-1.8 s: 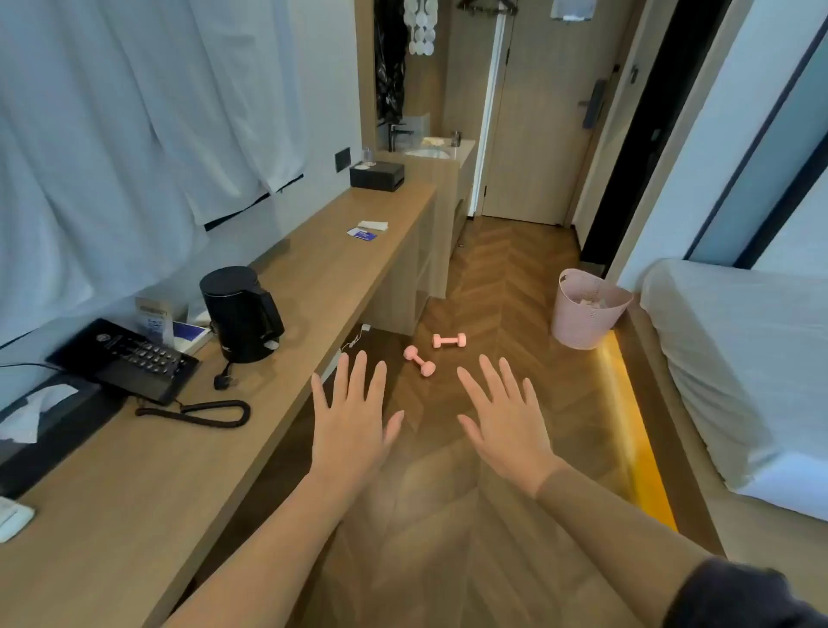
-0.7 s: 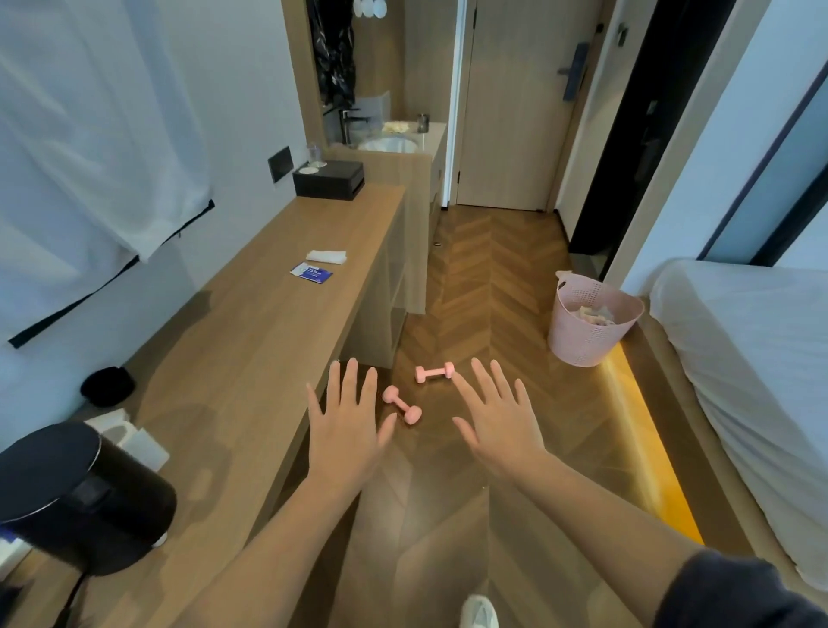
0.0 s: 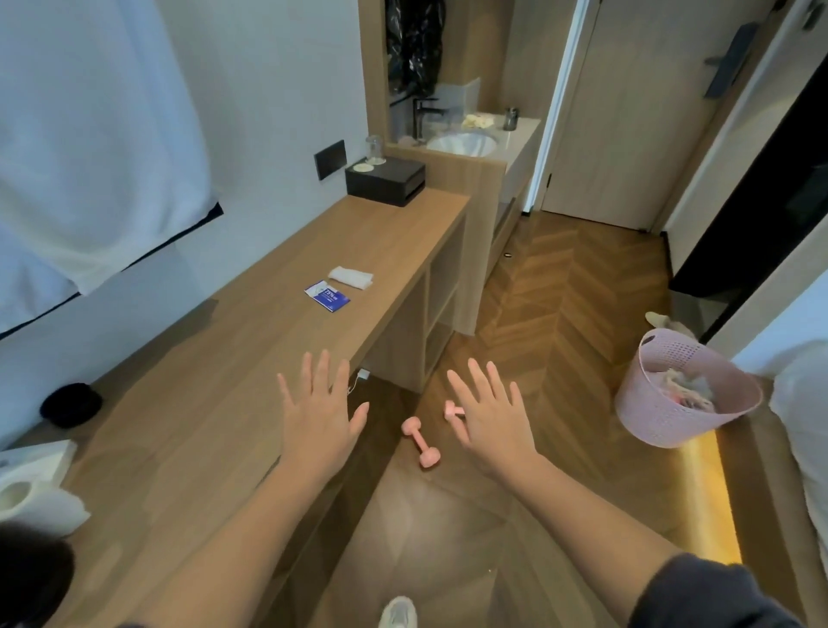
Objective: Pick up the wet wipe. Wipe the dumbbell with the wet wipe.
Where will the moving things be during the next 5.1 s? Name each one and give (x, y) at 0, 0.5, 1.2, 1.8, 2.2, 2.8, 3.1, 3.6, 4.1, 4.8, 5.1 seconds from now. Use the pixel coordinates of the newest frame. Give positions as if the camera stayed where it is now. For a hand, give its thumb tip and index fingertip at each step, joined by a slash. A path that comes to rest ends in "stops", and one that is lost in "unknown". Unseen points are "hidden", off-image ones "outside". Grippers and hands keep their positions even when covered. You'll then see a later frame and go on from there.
white wet wipe: (351, 277) (351, 277) (351, 277) (351, 277) (351, 277) (380, 270) (420, 275) (436, 307) (451, 364) (443, 412) (434, 417)
left hand: (368, 395)/(343, 354) (385, 317)/(365, 294) (364, 276)/(341, 268) (357, 283)/(332, 280) (346, 282)/(347, 285) (377, 272)/(372, 269) (418, 282)/(416, 272) (427, 315)/(430, 318) (442, 378)/(448, 377) (436, 425)/(438, 425) (419, 432)/(417, 437)
right hand: (447, 408)/(452, 369) (436, 312)/(438, 284) (389, 264)/(378, 247) (358, 273)/(341, 268) (355, 272)/(350, 274) (383, 254)/(384, 260) (415, 266)/(412, 276) (440, 298)/(435, 302) (452, 356)/(450, 357) (444, 402)/(442, 402) (434, 409)/(432, 408)

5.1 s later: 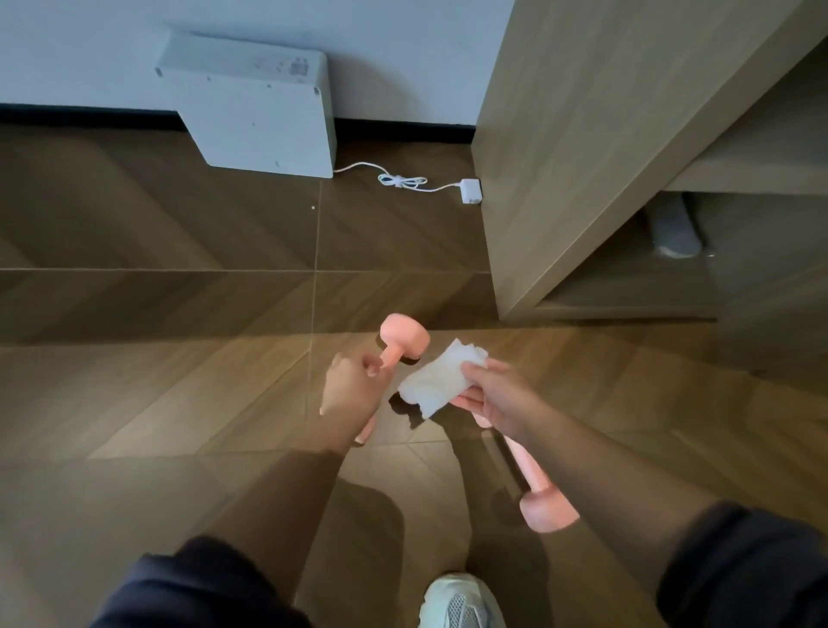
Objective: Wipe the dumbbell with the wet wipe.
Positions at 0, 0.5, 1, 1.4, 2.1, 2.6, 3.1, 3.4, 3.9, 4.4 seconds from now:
white wet wipe: (441, 378) (462, 378) (467, 314) (464, 439) (307, 545) (362, 439) (362, 413) (353, 421) (295, 481) (301, 480)
pink dumbbell: (379, 378) (378, 377) (357, 419) (303, 541) (224, 559) (241, 581) (241, 548) (247, 543) (239, 562) (242, 547)
left hand: (384, 361)/(376, 363) (395, 371)/(388, 374) (397, 384)/(386, 402) (376, 465)/(347, 516) (295, 491)/(295, 496) (321, 501)/(321, 500) (308, 491)/(305, 505) (313, 495)/(312, 517) (310, 514)/(296, 546) (305, 493)/(299, 516)
right hand: (458, 368)/(465, 361) (474, 370)/(481, 364) (476, 318)/(462, 322) (445, 484)/(449, 480) (309, 607)/(211, 463) (368, 482)/(273, 436) (360, 448)/(284, 419) (346, 451)/(282, 433) (287, 503)/(190, 492) (300, 503)/(193, 499)

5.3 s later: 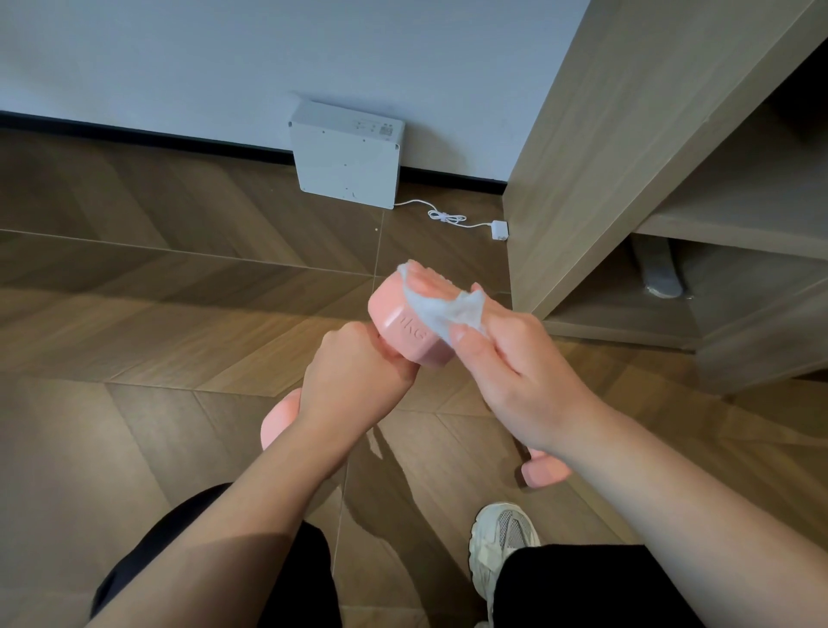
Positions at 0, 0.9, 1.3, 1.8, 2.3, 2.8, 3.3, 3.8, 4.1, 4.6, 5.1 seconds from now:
white wet wipe: (444, 309) (462, 298) (458, 290) (430, 322) (460, 306) (448, 312) (458, 299) (452, 313) (447, 328) (434, 338) (448, 352)
pink dumbbell: (354, 369) (370, 375) (366, 381) (364, 386) (366, 375) (354, 382) (349, 378) (338, 386) (344, 386) (339, 386) (337, 392)
left hand: (398, 346)/(392, 355) (405, 356)/(396, 357) (421, 366)/(417, 361) (406, 353)/(388, 375) (402, 355)/(390, 360) (404, 357)/(386, 366) (403, 363)/(386, 366) (385, 373)/(363, 387) (385, 375)/(365, 387) (381, 375)/(361, 385) (381, 382)/(361, 393)
right hand: (455, 322)/(409, 296) (464, 311)/(468, 351) (462, 307)/(430, 329) (441, 330)/(394, 294) (469, 317)/(428, 305) (453, 334)/(415, 295) (460, 314)/(424, 331) (456, 322)/(421, 337) (450, 332)/(408, 331) (436, 334)/(402, 338) (406, 449)/(381, 371)

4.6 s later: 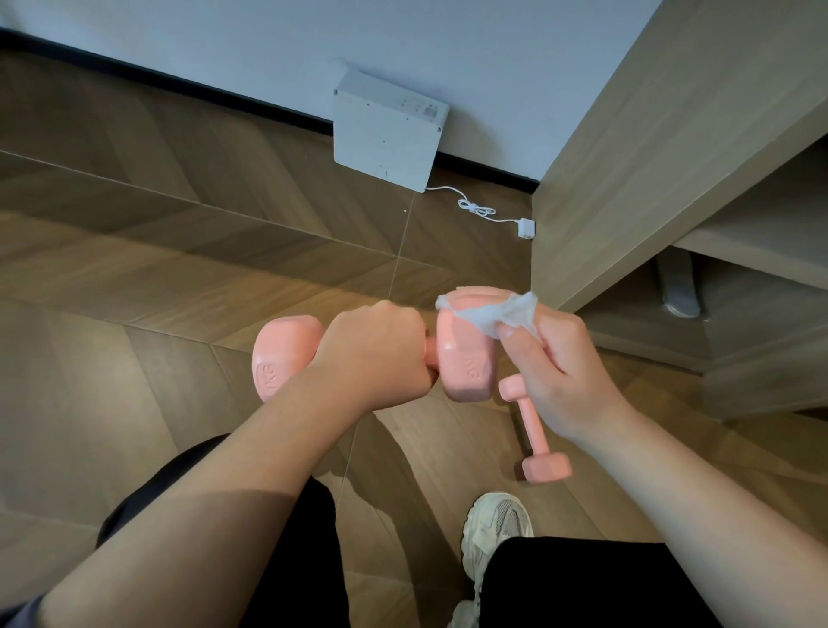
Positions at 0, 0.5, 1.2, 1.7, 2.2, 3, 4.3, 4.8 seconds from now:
white wet wipe: (495, 313) (501, 330) (523, 291) (537, 278) (469, 298) (475, 284) (447, 300) (434, 319)
pink dumbbell: (378, 354) (376, 358) (381, 295) (383, 269) (314, 270) (328, 273) (301, 274) (297, 280)
left hand: (419, 348)/(400, 355) (418, 354)/(399, 362) (361, 310)/(375, 300) (389, 211)/(394, 231) (325, 227)/(306, 260) (352, 231)/(324, 263) (325, 232)/(299, 266) (323, 235)/(296, 267)
right hand: (494, 311)/(468, 308) (446, 419)/(432, 341) (451, 320)/(455, 298) (460, 316)/(466, 276) (446, 310)/(423, 275) (482, 283)/(467, 313) (440, 307)/(415, 317) (434, 330)/(391, 338)

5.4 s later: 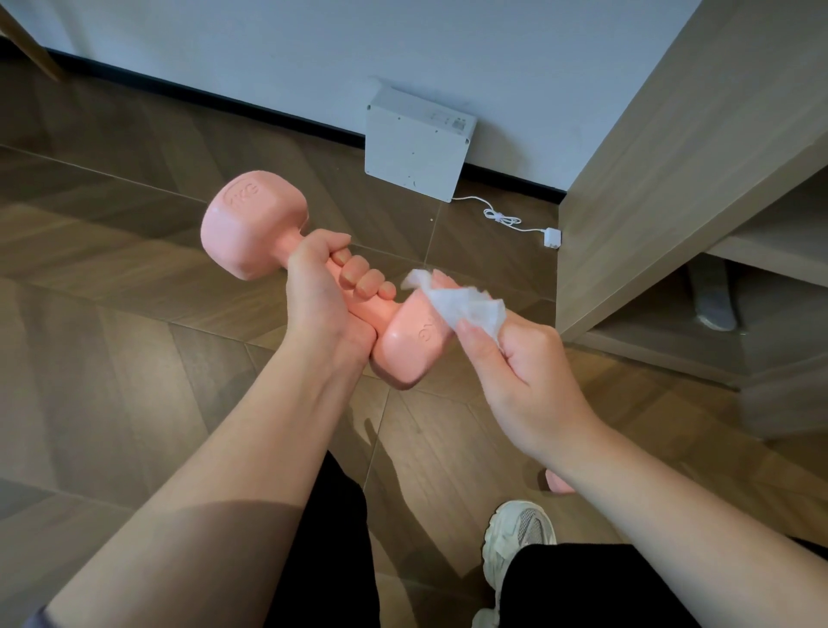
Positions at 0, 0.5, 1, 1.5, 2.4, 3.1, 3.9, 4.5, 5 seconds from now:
white wet wipe: (462, 306) (463, 298) (470, 286) (413, 321) (446, 301) (438, 304) (440, 325) (425, 321) (420, 324)
pink dumbbell: (334, 282) (332, 282) (332, 262) (315, 286) (320, 266) (322, 264) (330, 265) (333, 274) (332, 294)
left hand: (353, 244)/(334, 265) (349, 239)/(335, 261) (354, 200)/(341, 228) (313, 220)/(306, 253) (335, 217)/(312, 248) (334, 217)/(315, 243) (353, 224)/(329, 252) (353, 235)/(334, 254) (336, 240)/(330, 265)
right hand: (461, 318)/(419, 338) (464, 308)/(470, 359) (471, 293)/(428, 292) (412, 351)/(409, 284) (432, 317)/(415, 277) (439, 331)/(425, 281) (457, 322)/(430, 284) (435, 336)/(420, 290) (429, 351)/(416, 291)

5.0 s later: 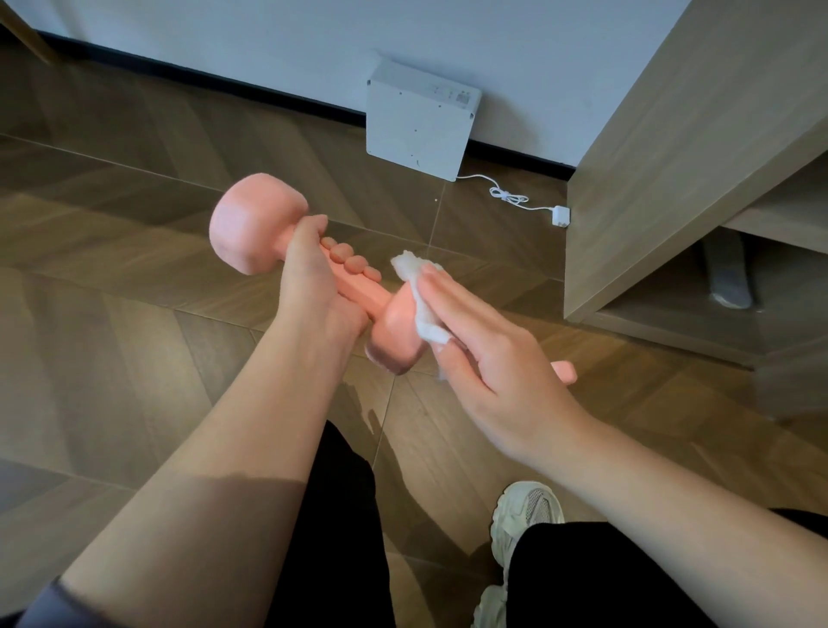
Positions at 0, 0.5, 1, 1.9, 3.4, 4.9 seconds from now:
white wet wipe: (423, 304) (498, 290) (473, 303) (465, 297) (426, 324) (475, 292)
pink dumbbell: (333, 276) (372, 248) (343, 252) (339, 263) (332, 280) (382, 259)
left hand: (335, 220)/(330, 245) (356, 175)/(361, 216) (336, 187)/(319, 227) (335, 207)/(318, 237) (328, 232)/(316, 254) (384, 213)/(379, 216)
right hand: (432, 332)/(418, 271) (424, 353)/(444, 262) (411, 358)/(447, 248) (403, 365)/(421, 262) (424, 338)/(413, 276) (430, 350)/(448, 255)

